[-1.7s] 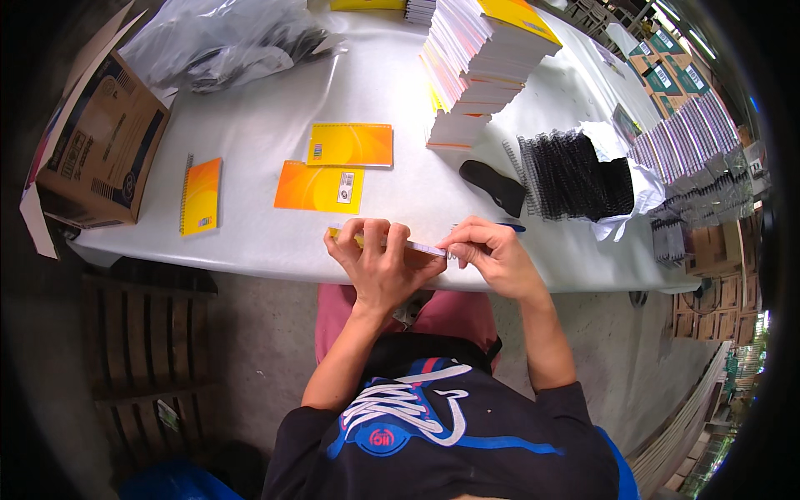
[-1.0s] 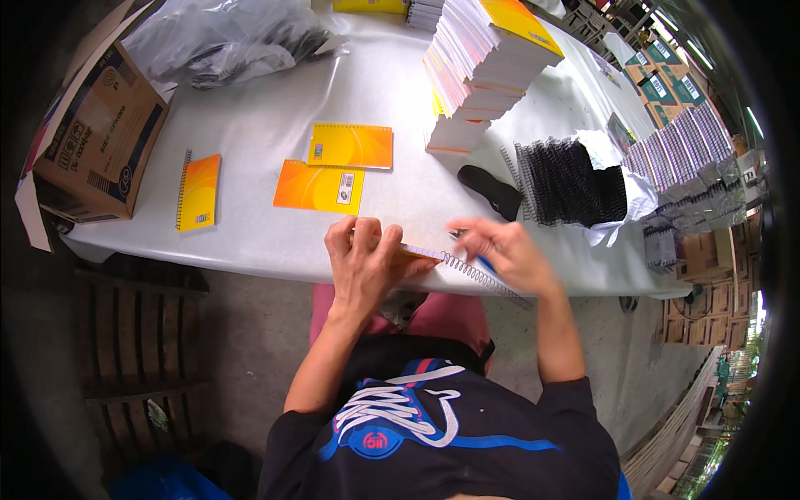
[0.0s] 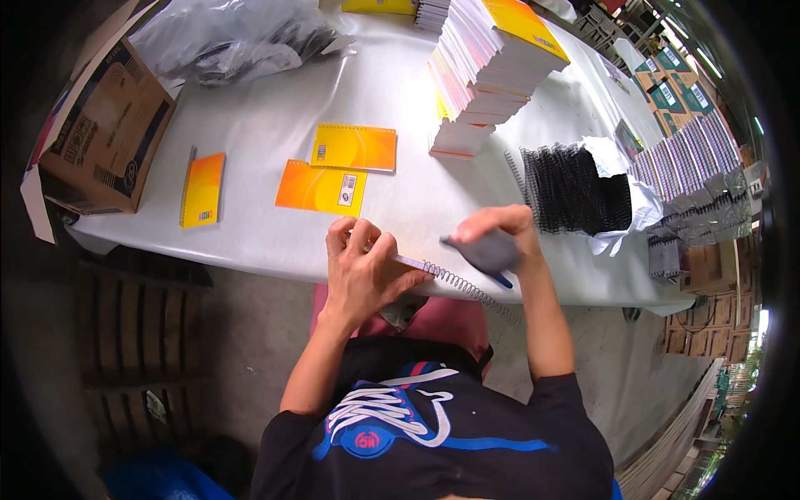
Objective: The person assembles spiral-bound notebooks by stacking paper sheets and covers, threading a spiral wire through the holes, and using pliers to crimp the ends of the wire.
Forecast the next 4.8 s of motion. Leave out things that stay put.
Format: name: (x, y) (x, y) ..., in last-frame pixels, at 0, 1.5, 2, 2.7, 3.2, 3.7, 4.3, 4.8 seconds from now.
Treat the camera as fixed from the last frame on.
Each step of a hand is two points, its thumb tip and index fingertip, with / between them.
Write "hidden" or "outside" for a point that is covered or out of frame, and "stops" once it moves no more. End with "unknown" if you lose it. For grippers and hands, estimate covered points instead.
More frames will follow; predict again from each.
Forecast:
yellow-orange notebook: (390, 261) (410, 268) (422, 262) (398, 227) (387, 220) (362, 211) (212, 234) (244, 196)
yellow-orange notebook: (202, 190) (202, 190) (202, 190) (202, 190) (202, 190) (202, 190) (215, 188) (222, 187)
black rubber shoe sole: (485, 251) (391, 239) (395, 236) (444, 189) stops
blue-handled pliers: (492, 270) (492, 270) (492, 270) (483, 251) (415, 272) (419, 314) (478, 248) hidden
black spiral wire: (466, 287) (430, 273) (432, 261) (407, 222) (393, 216) (399, 202) (235, 215) (265, 202)
left hand: (420, 279)/(389, 254) (416, 277)/(355, 230) (423, 269)/(368, 219) (378, 238)/(367, 221) (381, 245)/(358, 235) (387, 252)/(371, 254) (207, 147)/(214, 130) (223, 187)/(191, 172)
right hand: (462, 247)/(446, 240) (403, 241)/(384, 231) (409, 232)/(394, 219) (474, 266)/(480, 232) (404, 298)/(401, 254) (429, 298)/(397, 296) (463, 248)/(465, 211) (367, 152)/(367, 113)

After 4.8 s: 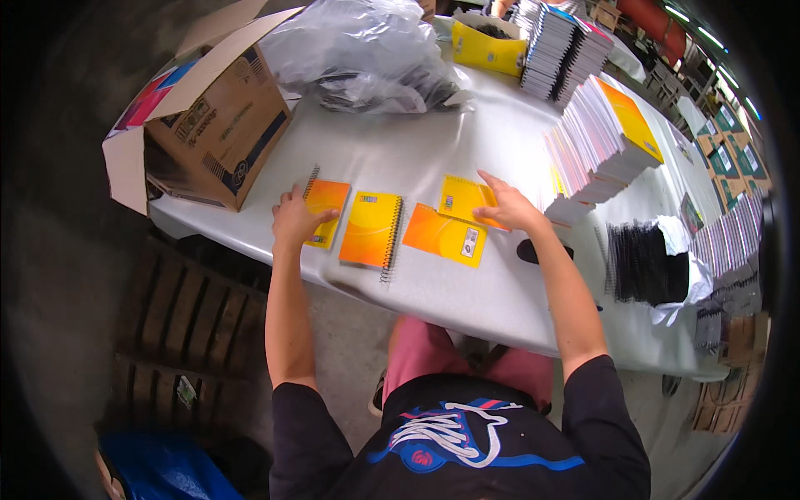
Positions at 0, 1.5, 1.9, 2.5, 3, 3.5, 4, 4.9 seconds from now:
yellow-orange notebook: (325, 211) (458, 267) (448, 286) (473, 286) (477, 288) (474, 295) stops
blue-handled pliers: hidden (556, 331) (528, 319) (562, 309) (561, 300) (550, 306) stops
black spiral wire: (308, 194) (430, 277) (415, 297) (465, 287) (463, 280) stops
left hand: (334, 214)/(300, 190) (458, 308)/(467, 292) (456, 317)/(472, 303) (490, 292)/(499, 276) (496, 293)/(507, 279) (498, 297)/(506, 287) (501, 294)/(507, 285) (506, 295)/(501, 286)
right hand: (479, 210)/(481, 174) (555, 348)/(563, 309) (524, 338)/(530, 303) (550, 328)/(556, 292) (551, 317)/(553, 279) (543, 314)/(557, 292) (540, 306)/(553, 295) (539, 306)/(551, 296)

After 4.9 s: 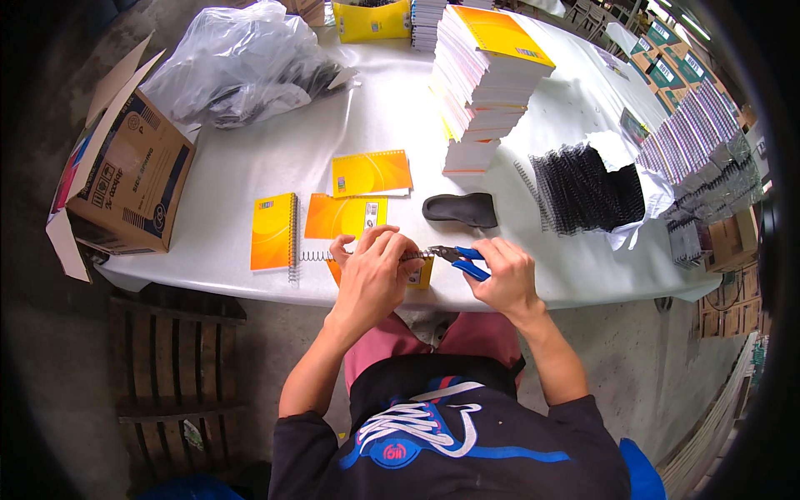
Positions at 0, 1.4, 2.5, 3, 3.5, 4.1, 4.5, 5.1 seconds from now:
yellow-orange notebook: (381, 266) (395, 284) (412, 259) (426, 253) (424, 268) (428, 270) (428, 275) (426, 283)
black rubber shoe sole: (460, 209) (460, 209) (411, 249) (421, 213) (439, 256) (424, 225) (409, 238) (414, 219)
blue-handled pliers: (461, 259) (507, 241) stops
black spiral wire: (366, 255) (370, 287) (395, 259) (403, 239) (392, 248) (385, 238) (369, 223) (364, 223)
left hand: (417, 261)/(410, 253) (409, 287)/(324, 239) (408, 261)/(361, 218) (443, 252)/(349, 193) (446, 278)/(333, 216) (440, 283)/(329, 214) (439, 291)/(330, 209) (440, 301)/(336, 209)
right hand: (466, 263)/(476, 250) (409, 277)/(409, 270) (428, 245)/(410, 231) (425, 227)/(415, 213) (436, 245)/(418, 238) (430, 238)/(418, 226) (431, 233)/(420, 222) (414, 230)/(407, 221)

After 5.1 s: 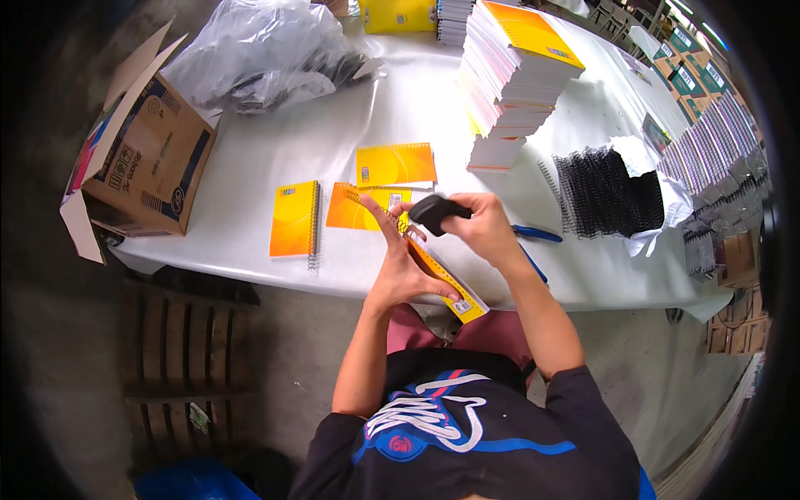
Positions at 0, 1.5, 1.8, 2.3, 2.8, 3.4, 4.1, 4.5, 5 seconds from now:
yellow-orange notebook: (446, 278) (353, 293) (362, 294) (408, 250) (404, 212) (435, 223) (430, 238) stops
black rubber shoe sole: (438, 212) (459, 204) stops
black spiral wire: (388, 215) (436, 228) (436, 252) (435, 290) stops
left hand: (459, 297)/(359, 199) (332, 215)/(428, 198) (337, 237)/(366, 182) (381, 241)/(363, 202) (294, 251)/(274, 198) (402, 238)/(406, 201) (402, 238)/(410, 204) (397, 233)/(412, 206) (397, 233)/(411, 202)
right hand: (437, 224)/(430, 214) (443, 234)/(431, 220) (437, 228)/(431, 194) (423, 223)/(419, 213) (419, 211)/(418, 207) (452, 221)/(442, 211) (452, 234)/(439, 219) (458, 233)/(442, 217) (460, 236)/(442, 220)

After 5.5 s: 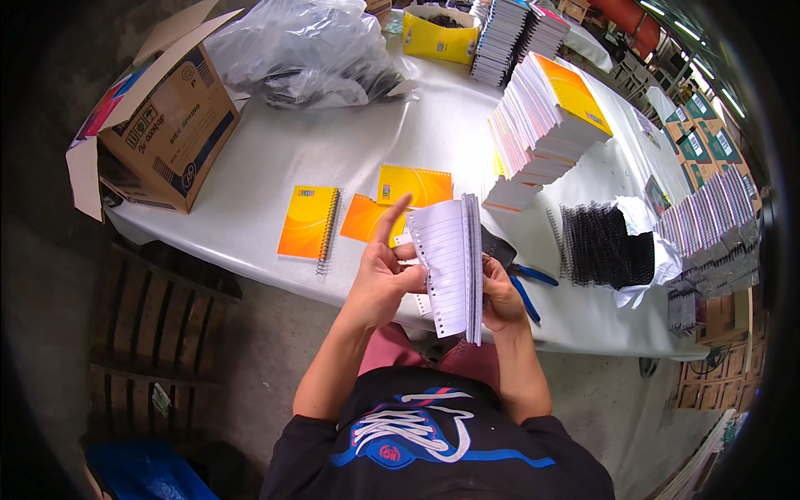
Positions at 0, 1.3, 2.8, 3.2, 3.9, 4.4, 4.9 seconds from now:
yellow-orange notebook: (465, 267) (440, 265) (426, 276) (428, 279) (427, 278) (429, 277) (434, 281)
black spiral wire: hidden hidden (521, 305) (516, 300) (516, 295) (502, 294) (497, 298)
white lined sheet: (438, 265) (408, 184) stops
left hand: (425, 266)/(405, 196) (434, 267)/(390, 232) (466, 297)/(437, 271) (470, 293)/(445, 269) (466, 290)/(444, 269) (475, 290)/(446, 249) (468, 298)/(437, 268)
right hand: (468, 267)/(454, 249) (452, 268)/(465, 257) (489, 301)/(488, 279) (489, 301)/(488, 279) (489, 296)/(484, 282) (490, 298)/(481, 282) (491, 300)/(482, 288)

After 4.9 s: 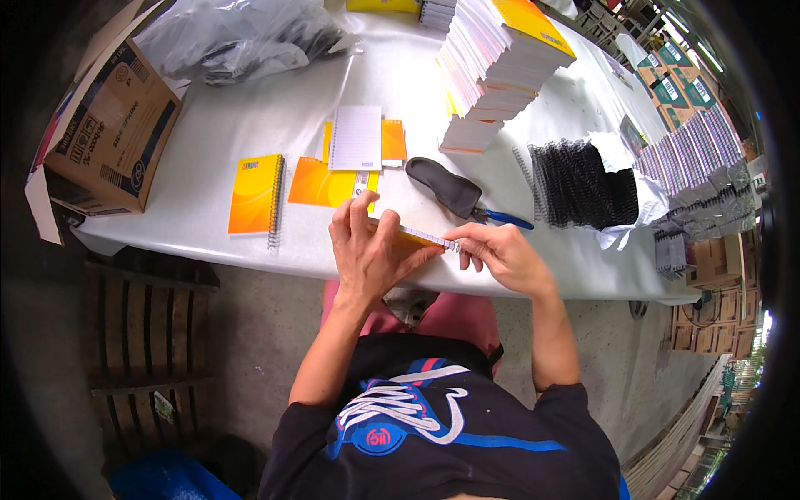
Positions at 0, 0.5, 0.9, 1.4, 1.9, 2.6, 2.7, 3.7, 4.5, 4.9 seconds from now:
yellow-orange notebook: (395, 236) (399, 246) (395, 245) (398, 242) (394, 246) (417, 259) (418, 260) (416, 253) (406, 208) (408, 200)
black rubber shoe sole: (444, 185) (487, 173) (451, 225) (471, 236) (422, 263) (392, 231) (395, 224) (428, 181) stops
blue-handled pliers: (499, 220) (499, 220) (499, 220) (499, 220) (499, 220) (499, 220) (499, 220) (499, 220) (433, 247) (427, 263)
black spiral wire: (459, 247) (479, 273) (485, 270) (462, 267) (458, 276) (440, 265) (438, 265) (429, 252) (416, 200) (416, 191)
left hand: (435, 250)/(396, 222) (437, 255)/(391, 239) (436, 258)/(391, 240) (433, 260)/(391, 233) (426, 252)/(362, 201) (421, 265)/(360, 214) (421, 264)/(361, 214) (387, 225)/(376, 217) (390, 224)/(382, 201) (391, 232)/(388, 202)
right hand: (461, 250)/(449, 239) (488, 202)/(483, 176) (466, 223)/(451, 210) (458, 239)/(445, 229) (427, 246)/(409, 236) (405, 227)/(387, 216) (408, 223)/(391, 211) (463, 211)/(476, 153) (429, 271)/(425, 233) (423, 277)/(412, 244)

